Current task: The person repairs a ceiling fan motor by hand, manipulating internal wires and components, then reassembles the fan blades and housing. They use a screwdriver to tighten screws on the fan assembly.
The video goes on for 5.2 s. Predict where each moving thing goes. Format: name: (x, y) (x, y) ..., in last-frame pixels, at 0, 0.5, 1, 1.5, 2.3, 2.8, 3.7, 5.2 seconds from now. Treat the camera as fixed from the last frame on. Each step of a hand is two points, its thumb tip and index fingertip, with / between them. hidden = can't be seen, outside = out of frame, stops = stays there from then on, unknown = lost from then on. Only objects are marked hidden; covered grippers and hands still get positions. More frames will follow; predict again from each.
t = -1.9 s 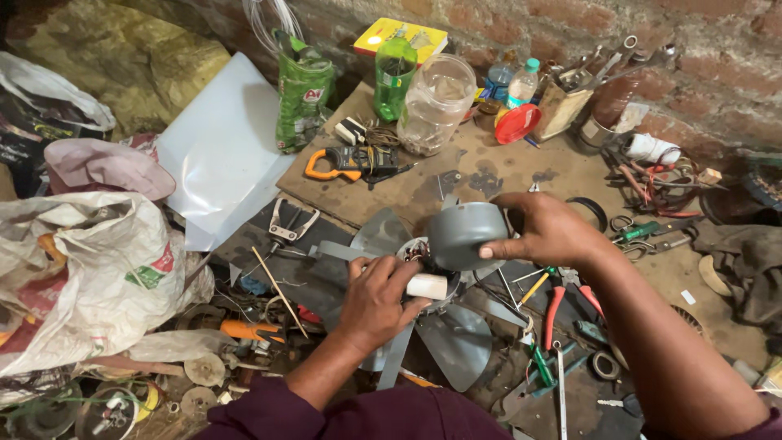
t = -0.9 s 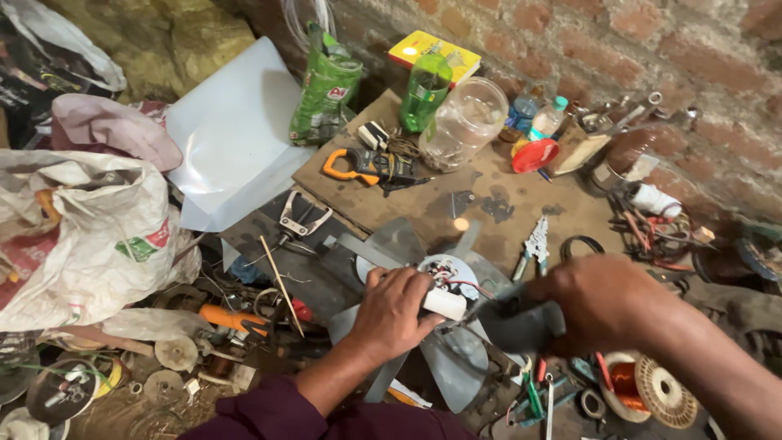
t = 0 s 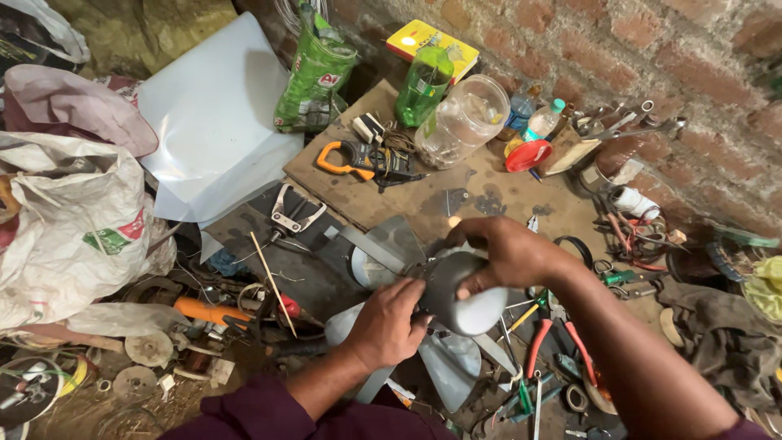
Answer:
grey dome-shaped motor cover: (467, 293) (456, 279) (471, 291) (484, 298) (492, 301) (487, 300) (493, 303) (491, 291)
grey fan motor with blades and brackets: (418, 306) (414, 301) (449, 311) (483, 316) (500, 333) (502, 335) (497, 335) (508, 320)
left hand: (428, 316)/(428, 280) (429, 311)/(419, 279) (459, 322)/(466, 235) (456, 338)/(505, 259) (471, 332)/(508, 252) (468, 330)/(503, 249) (477, 331)/(508, 245) (466, 319)/(513, 241)
right hand: (463, 296)/(448, 246) (462, 329)/(469, 237) (479, 348)/(486, 248) outside/(526, 432) (526, 385)/(528, 390) (530, 387)/(538, 380) (534, 378)/(544, 364) (454, 407)/(450, 407)

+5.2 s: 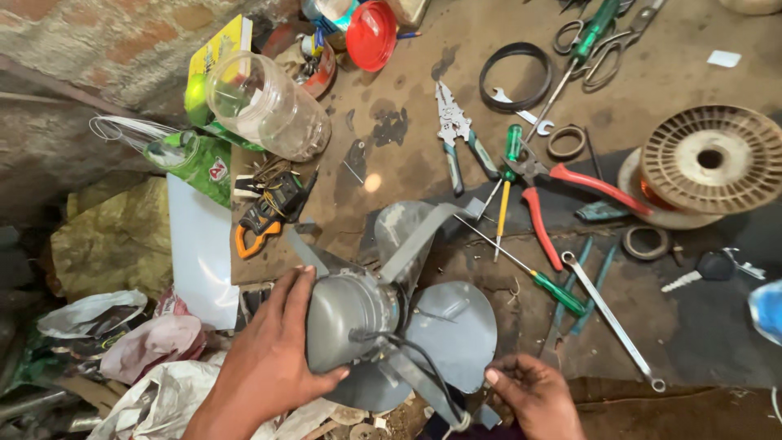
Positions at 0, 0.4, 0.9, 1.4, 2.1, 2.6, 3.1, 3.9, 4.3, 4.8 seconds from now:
grey dome-shaped motor cover: (338, 323) (330, 329) (328, 324) (332, 324) (340, 322) (347, 317) (354, 312) (358, 313) (356, 316) (350, 318)
grey fan motor with blades and brackets: (391, 318) (388, 308) (382, 303) (387, 304) (393, 303) (402, 302) (405, 298) (408, 298) (405, 297) (400, 299)
left hand: (342, 373)/(307, 259) (333, 391)/(325, 286) (337, 374)/(307, 273) (344, 377)/(319, 272) (325, 382)/(350, 291) (326, 372)/(367, 285) (334, 368)/(370, 282) (339, 371)/(360, 278) (345, 372)/(362, 274) (341, 375)/(367, 268)
right hand: (489, 372)/(490, 370) (422, 350)/(416, 323) (412, 312)/(408, 294) (414, 284)/(405, 281) (409, 271)/(408, 278) (412, 257)/(402, 252) (408, 245)/(406, 249) (431, 293)/(425, 283) (409, 315)/(403, 307) (397, 315)/(398, 307)

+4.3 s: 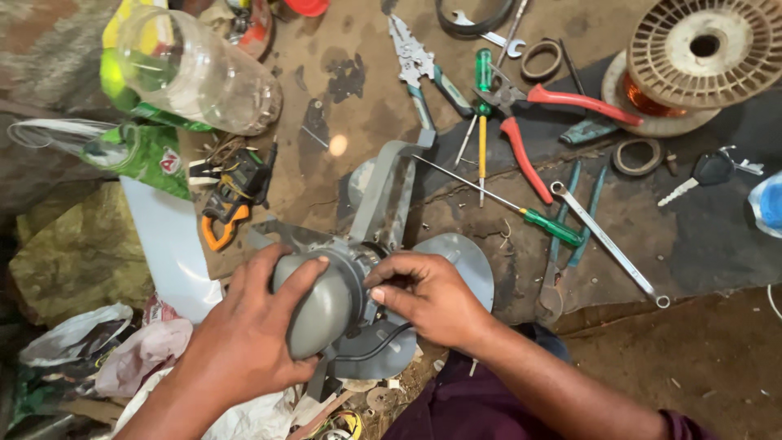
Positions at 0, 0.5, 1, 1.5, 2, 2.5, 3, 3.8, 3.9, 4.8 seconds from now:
grey dome-shaped motor cover: (318, 303) (311, 307) (325, 320) (215, 394) (310, 303) (332, 283) (298, 323) (288, 335) (288, 342) (304, 329)
grey fan motor with blades and brackets: (370, 275) (363, 279) (335, 335) (319, 337) (313, 332) (289, 342) (289, 334) (306, 317) (312, 316) (313, 318)
left hand: (315, 364)/(318, 258) (310, 369)/(321, 251) (335, 386)/(262, 274) (342, 367)/(356, 375) (335, 350)/(355, 364) (342, 378)/(284, 316) (350, 365)/(301, 329) (351, 344)/(308, 289) (360, 347)/(312, 283) (353, 347)/(307, 280)
right hand: (377, 293)/(370, 285) (365, 295)/(366, 286) (368, 354)/(374, 263) outside/(231, 410) (345, 355)/(300, 223) (354, 334)/(327, 193) (339, 371)/(286, 240) (341, 362)/(259, 275) (339, 366)/(258, 281) (352, 362)/(271, 254)

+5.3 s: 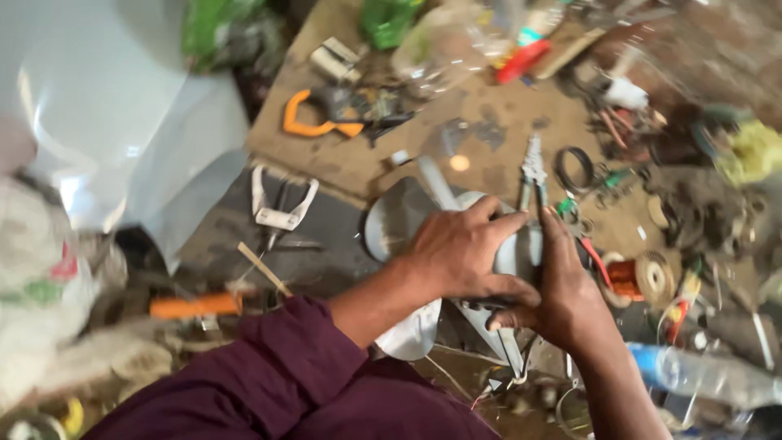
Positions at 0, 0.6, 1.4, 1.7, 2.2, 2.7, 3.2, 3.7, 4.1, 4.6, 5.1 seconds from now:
grey dome-shaped motor cover: (518, 253) (527, 230) (564, 245) (543, 235) (548, 240) (535, 235) (547, 234) (542, 230) (534, 232) (535, 239) (536, 229)
grey fan motor with blades and brackets: (446, 263) (532, 246) (587, 276) (565, 259) (555, 257) stops
left hand: (518, 297)/(509, 217) (516, 275)/(521, 286) (521, 302)/(614, 208) (513, 282)/(586, 198) (518, 278)/(591, 212) (505, 266)/(573, 215) (522, 271)/(586, 210) (515, 268)/(578, 211) (507, 267)/(571, 209) (508, 274)/(568, 213) (509, 267)/(571, 207)
right hand: (492, 322)/(551, 212) (487, 374)/(511, 331) (538, 297)/(544, 294) (534, 306)/(550, 270) (516, 289)/(543, 247) (526, 295)/(558, 246) (520, 293)/(548, 244) (527, 295)/(554, 244) (524, 297)/(553, 249) (528, 261)/(524, 256) (550, 248)/(549, 247)

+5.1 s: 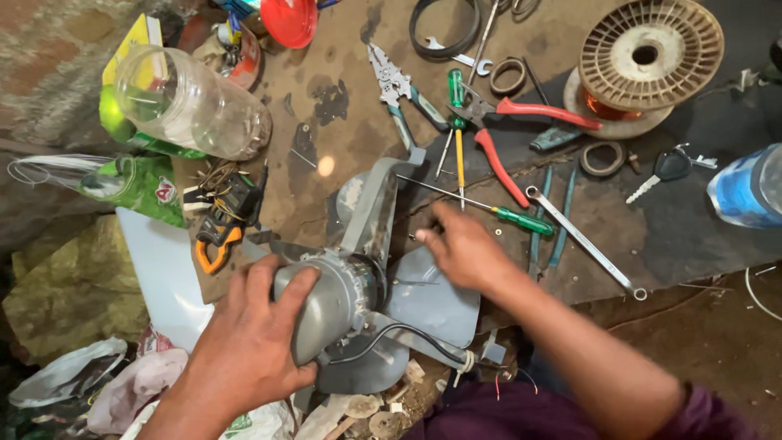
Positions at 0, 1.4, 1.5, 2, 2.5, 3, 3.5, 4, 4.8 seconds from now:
grey fan motor with blades and brackets: (368, 287) (374, 276) (372, 279) (375, 279) (368, 275) (365, 270) (370, 273) (379, 309) (384, 321)
left hand: (310, 368)/(309, 268) (318, 362)/(309, 264) (321, 361)/(308, 262) (323, 360)/(308, 262) (318, 362)/(311, 262) (315, 361)/(309, 263) (320, 356)/(305, 258) (315, 376)/(295, 237) (315, 369)/(287, 241)
right hand: (418, 235)/(429, 222) (404, 354)/(397, 342) (405, 347)/(400, 334) (402, 317)/(400, 305) (359, 298)/(357, 287) (353, 302)/(351, 291) (433, 339)/(438, 327) (451, 224)/(463, 219) (421, 400)/(435, 397)

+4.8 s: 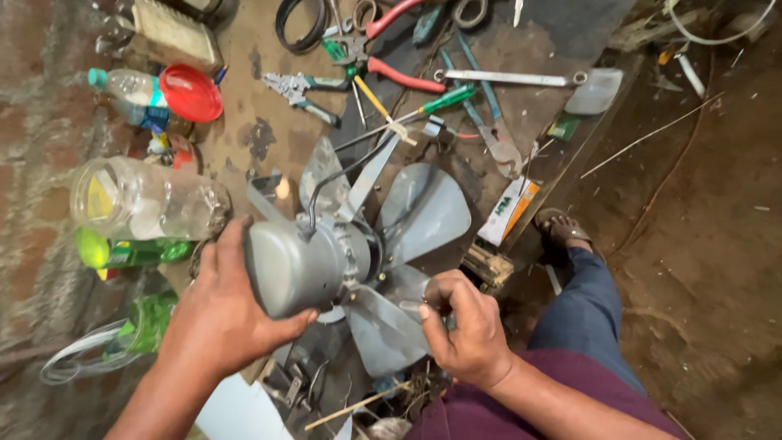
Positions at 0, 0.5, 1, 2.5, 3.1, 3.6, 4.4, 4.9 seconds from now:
grey dome-shaped motor cover: (291, 269) (288, 257) (282, 251) (284, 241) (276, 241) stops
grey fan motor with blades and brackets: (357, 254) (349, 248) (344, 237) (343, 219) stops
small metal screw: hidden hidden hidden hidden hidden (331, 220) (316, 237) (316, 236)
left hand: (313, 320)/(237, 212) (305, 306)/(241, 196) (301, 293)/(242, 193) (296, 288)/(244, 183) (294, 284)/(233, 179) stops
right hand: (423, 313)/(432, 302) (437, 254)/(447, 243) (429, 208)/(441, 198) (359, 243)/(359, 226) (359, 216)/(353, 198) (344, 226)/(336, 211) (327, 243)/(324, 231) (330, 241)/(327, 232)

